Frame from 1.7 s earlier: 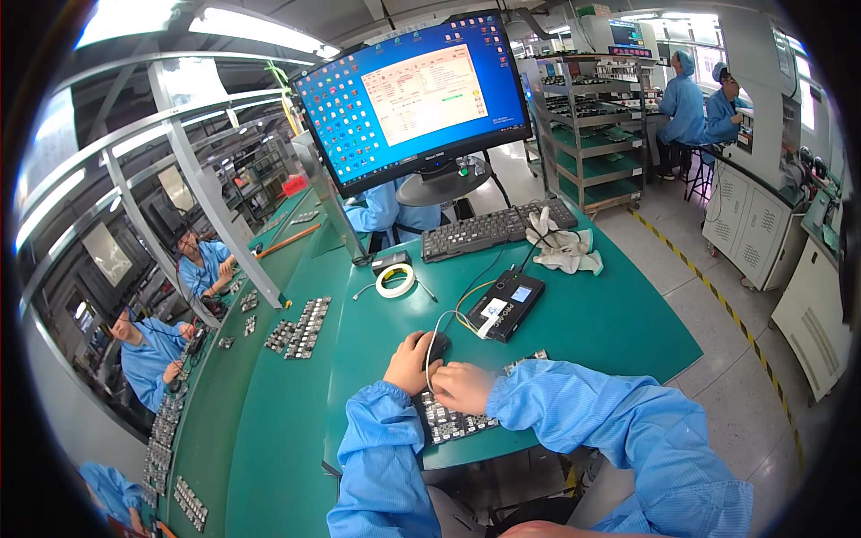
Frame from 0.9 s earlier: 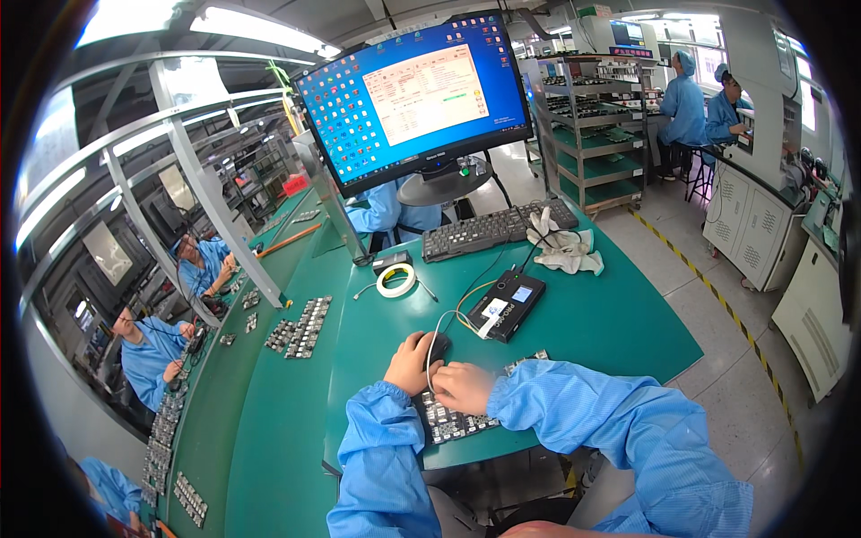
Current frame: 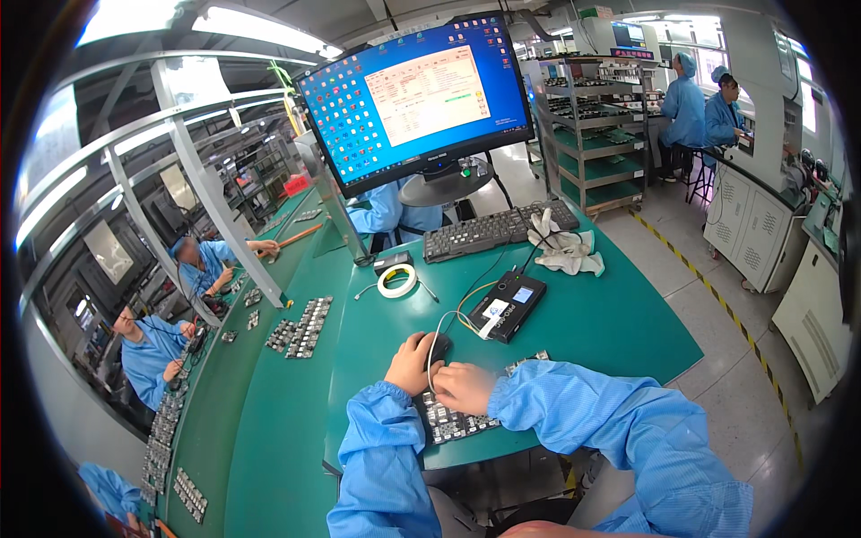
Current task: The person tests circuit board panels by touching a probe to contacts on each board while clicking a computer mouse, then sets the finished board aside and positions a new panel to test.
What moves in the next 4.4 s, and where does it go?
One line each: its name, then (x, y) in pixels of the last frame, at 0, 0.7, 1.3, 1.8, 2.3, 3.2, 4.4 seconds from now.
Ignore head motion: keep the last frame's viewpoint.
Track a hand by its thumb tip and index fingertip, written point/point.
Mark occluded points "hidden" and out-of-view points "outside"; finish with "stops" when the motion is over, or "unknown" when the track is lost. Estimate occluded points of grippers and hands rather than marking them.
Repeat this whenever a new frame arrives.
circuit board panel: (471, 408) (471, 408) (471, 408) (471, 408) (471, 408) (294, 419) (220, 441)
test probe with white cable: (433, 390) (433, 390) (432, 389) (435, 390) (476, 327) (489, 324) (497, 340)
left hand: (440, 365)/(433, 334) (441, 364)/(434, 334) (440, 364)/(434, 334) (441, 364)/(435, 334) (450, 378)/(442, 346) (299, 445)/(263, 428) (214, 501)/(193, 513)
right hand: (438, 397)/(444, 391) (439, 397)/(443, 391) (438, 396)/(444, 391) (439, 397)/(444, 391) (467, 326)/(473, 325) (487, 318)/(492, 321) (495, 336)/(498, 339)

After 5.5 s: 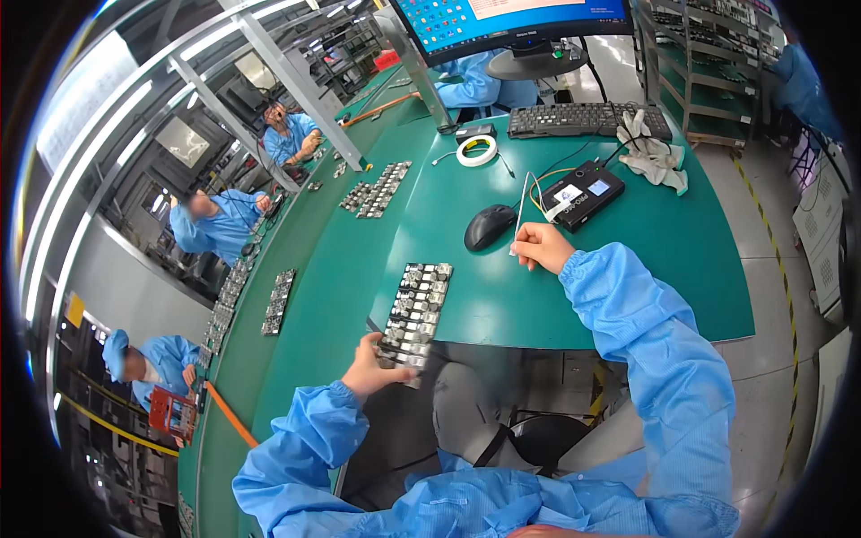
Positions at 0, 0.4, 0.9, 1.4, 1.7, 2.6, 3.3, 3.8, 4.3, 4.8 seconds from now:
circuit board panel: (414, 317) (488, 305) (513, 298) (524, 296) stops
test probe with white cable: (515, 245) (522, 251) (545, 253) (576, 249) (567, 253) stops
left hand: (408, 373)/(378, 335) (481, 359)/(495, 334) (473, 339)/(472, 275) (486, 241)/(475, 215) (464, 203)/(464, 201) (500, 241)/(502, 207) stops
right hand: (511, 247)/(516, 250) (520, 252)/(527, 252) (545, 265)/(552, 261) (573, 257)/(583, 254) (567, 268)/(574, 265) stops

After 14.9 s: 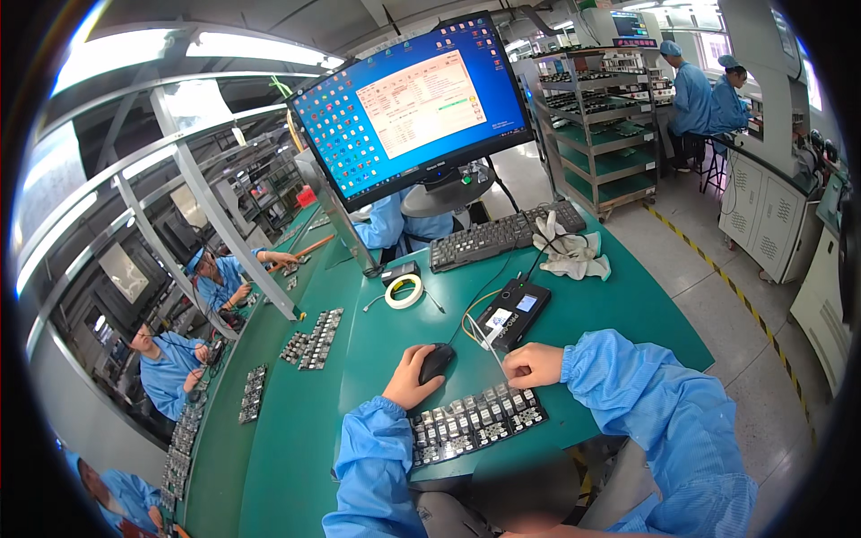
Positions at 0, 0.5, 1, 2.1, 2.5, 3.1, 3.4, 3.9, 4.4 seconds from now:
test probe with white cable: (506, 373) (507, 373) (507, 374) (486, 388) (481, 394) stops

